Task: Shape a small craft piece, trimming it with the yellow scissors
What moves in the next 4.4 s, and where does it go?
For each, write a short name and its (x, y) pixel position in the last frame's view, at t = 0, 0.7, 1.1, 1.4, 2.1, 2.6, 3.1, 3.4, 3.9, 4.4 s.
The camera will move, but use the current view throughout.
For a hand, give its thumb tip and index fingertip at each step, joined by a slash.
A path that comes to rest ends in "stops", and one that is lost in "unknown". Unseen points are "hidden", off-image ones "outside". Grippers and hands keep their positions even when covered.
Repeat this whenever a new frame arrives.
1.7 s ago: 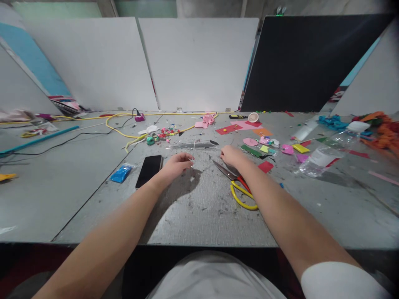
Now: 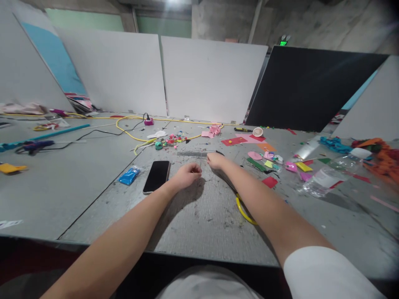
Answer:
right hand: (208, 163)/(208, 163) (238, 165)/(235, 165) (208, 157)/(205, 156) (204, 155)/(202, 156) (204, 154)/(202, 155) (206, 154)/(204, 152) (204, 153)/(202, 153) (204, 155)/(201, 156) (203, 154)/(201, 155) (203, 153)/(200, 152)

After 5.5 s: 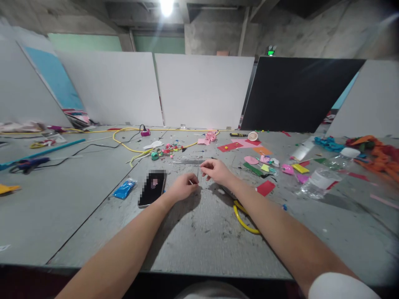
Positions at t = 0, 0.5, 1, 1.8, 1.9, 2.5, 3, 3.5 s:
right hand: (200, 170)/(200, 168) (198, 172)/(197, 172) (198, 176)/(200, 175) (200, 180)/(200, 178) (200, 180)/(200, 179) (201, 178)/(202, 178) stops

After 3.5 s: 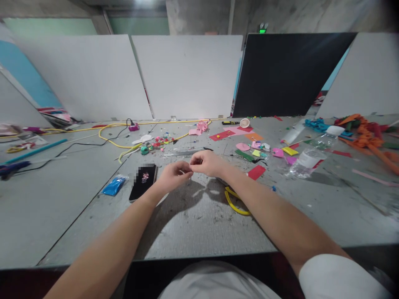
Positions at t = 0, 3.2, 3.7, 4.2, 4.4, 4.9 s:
scissors with yellow and red handles: (230, 194) (230, 194) (230, 194) (230, 194) (230, 194) (223, 183)
left hand: (193, 174)/(190, 173) (188, 164)/(185, 161) (190, 165)/(185, 164) (190, 166)/(184, 165) (192, 169)/(186, 170) (191, 168)/(184, 169)

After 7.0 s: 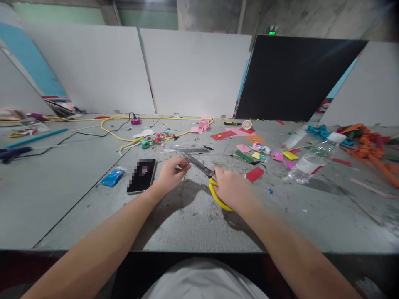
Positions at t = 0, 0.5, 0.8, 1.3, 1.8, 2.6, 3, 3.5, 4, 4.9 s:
scissors with yellow and red handles: (212, 177) (211, 175) (212, 177) (208, 178) (224, 168) (237, 174) stops
small thin craft stick: (186, 169) (187, 164) (187, 164) (185, 164) (184, 161) (185, 160) (187, 161) (187, 161) (186, 161) (193, 168)
left hand: (189, 166)/(186, 170) (188, 166)/(190, 166) (187, 166)/(189, 167) (186, 165)/(187, 167) (184, 163)/(185, 161) (184, 163)/(184, 163) (185, 166)/(186, 167) (185, 166)/(187, 166) (184, 165)/(186, 164) (195, 173)/(192, 174)
right hand: (215, 182)/(217, 177) (213, 181)/(220, 179) (212, 181)/(218, 181) (203, 181)/(213, 182) (218, 170)/(227, 176) (216, 151)/(214, 150) (204, 147)/(200, 148) (203, 147)/(202, 149) (201, 145)/(200, 144) (196, 168)/(195, 168)

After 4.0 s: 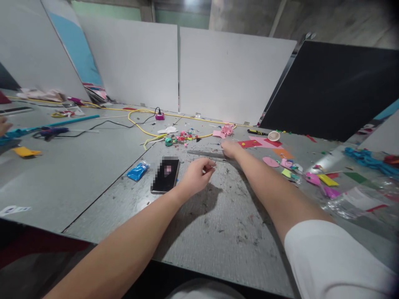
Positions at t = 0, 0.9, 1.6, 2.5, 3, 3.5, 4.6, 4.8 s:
small thin craft stick: (214, 166) (224, 175) (223, 181) (224, 180) stops
left hand: (212, 170)/(214, 169) (226, 181)/(221, 181) (226, 182)/(220, 184) (226, 183)/(222, 185) (225, 183)/(223, 184) (227, 184)/(225, 183) (226, 184)/(221, 184) (226, 184)/(220, 184)
right hand: (225, 150)/(222, 148) (227, 176)/(225, 175) (228, 178)/(225, 178) (228, 177)/(227, 176) (225, 176)/(223, 175) (224, 175)/(224, 175) (227, 177)/(224, 177) (224, 178)/(223, 178)

